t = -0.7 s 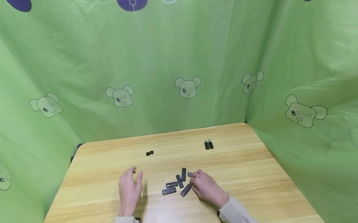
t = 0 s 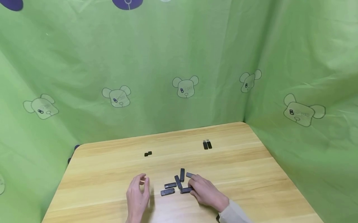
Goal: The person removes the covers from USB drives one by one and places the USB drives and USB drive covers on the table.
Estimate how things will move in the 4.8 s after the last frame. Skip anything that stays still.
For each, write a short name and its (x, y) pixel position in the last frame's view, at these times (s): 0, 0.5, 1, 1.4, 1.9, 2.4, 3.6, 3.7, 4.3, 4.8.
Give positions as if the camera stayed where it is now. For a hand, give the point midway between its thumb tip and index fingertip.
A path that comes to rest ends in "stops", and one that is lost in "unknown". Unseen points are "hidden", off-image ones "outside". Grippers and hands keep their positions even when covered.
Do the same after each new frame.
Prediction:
black USB drive: (187, 190) (190, 177) (185, 159) (182, 161) (181, 165) (179, 169) (177, 161) (174, 162) (177, 161) (174, 163)
black USB drive cap: (182, 191) (185, 177) (178, 157) (174, 159) (174, 162) (172, 166) hidden hidden hidden hidden
left hand: (156, 175) (156, 174) (162, 165) (178, 160) (185, 162) (184, 165) (187, 168) (189, 168) (191, 169) (188, 171)
right hand: (198, 189) (199, 176) (196, 159) (193, 161) (193, 166) (189, 171) (182, 163) stops

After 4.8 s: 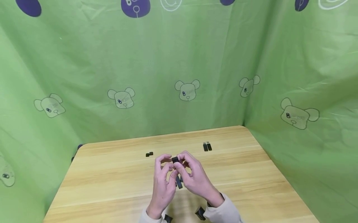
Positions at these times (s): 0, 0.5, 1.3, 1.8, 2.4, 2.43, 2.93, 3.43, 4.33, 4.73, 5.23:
black USB drive: (176, 160) (176, 160) (175, 159) (175, 162) (174, 165) (175, 165) (176, 166) (180, 161) (202, 131) (205, 125) (203, 132)
black USB drive cap: hidden hidden hidden (171, 161) (169, 163) (169, 163) (169, 165) (126, 157) (146, 166) stops
left hand: (189, 168) (187, 168) (184, 159) (184, 161) (182, 163) (182, 163) (181, 164) (136, 155) (158, 163) stops
right hand: (183, 163) (183, 164) (183, 163) (182, 165) (181, 167) (181, 167) (181, 168) (187, 164) (209, 131) (213, 125) (212, 131)

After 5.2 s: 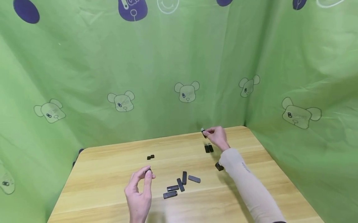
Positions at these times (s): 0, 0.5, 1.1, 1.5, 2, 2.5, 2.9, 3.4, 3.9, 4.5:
black USB drive: (204, 133) (201, 144) (202, 149) stops
black USB drive cap: (149, 171) (152, 169) (155, 169) (154, 168) (155, 167) (154, 167) (155, 167) (154, 167) (157, 168) (156, 164)
left hand: (160, 168) (164, 166) (166, 165) (165, 165) (167, 165) (167, 165) (168, 165) (168, 164) (170, 165) (168, 162)
right hand: (212, 132) (210, 142) (210, 148) (212, 148) (214, 148) (213, 143) (206, 133) (203, 137) (201, 149) (203, 156)

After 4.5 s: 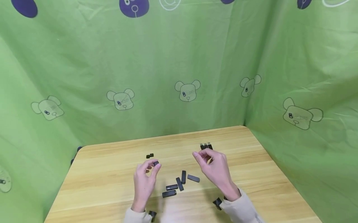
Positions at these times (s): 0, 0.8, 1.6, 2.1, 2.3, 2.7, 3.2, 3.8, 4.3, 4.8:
black USB drive cap: (156, 163) (160, 147) (160, 150) (159, 152) (159, 152) (157, 153) (156, 153) (153, 154) stops
left hand: (168, 162) (171, 147) (170, 150) (170, 152) (171, 153) (169, 153) (168, 153) (166, 154) (164, 152) (155, 138)
right hand: (203, 156) (210, 158) (210, 163) stops

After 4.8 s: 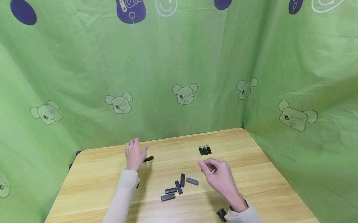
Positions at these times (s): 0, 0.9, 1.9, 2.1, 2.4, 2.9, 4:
black USB drive with blue collar: (179, 188) (179, 188) (179, 188) (179, 188) (179, 188) (178, 185) (174, 162)
black USB drive cap: (177, 183) (177, 183) (177, 183) (177, 183) (176, 182) (176, 181) (172, 158)
left hand: (154, 141) (151, 167) (151, 176) (151, 176) (151, 176) (151, 177) (161, 170)
right hand: (208, 164) (207, 164) (191, 169) (189, 173) (189, 181) (190, 186) (183, 168)

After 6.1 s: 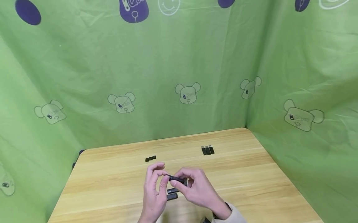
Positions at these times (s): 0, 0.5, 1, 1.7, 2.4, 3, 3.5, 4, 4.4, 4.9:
black USB drive with blue collar: (178, 180) (180, 181) (198, 171) (199, 139) (198, 138) (198, 151) stops
black USB drive cap: (169, 178) (171, 177) (158, 174) (141, 170) (146, 174) (151, 174) (153, 175) (158, 176) (158, 178) (159, 168)
right hand: (180, 182) (182, 183) (205, 177) (206, 142) (206, 137) (207, 152) (208, 156) (210, 154) (210, 153) (210, 148)

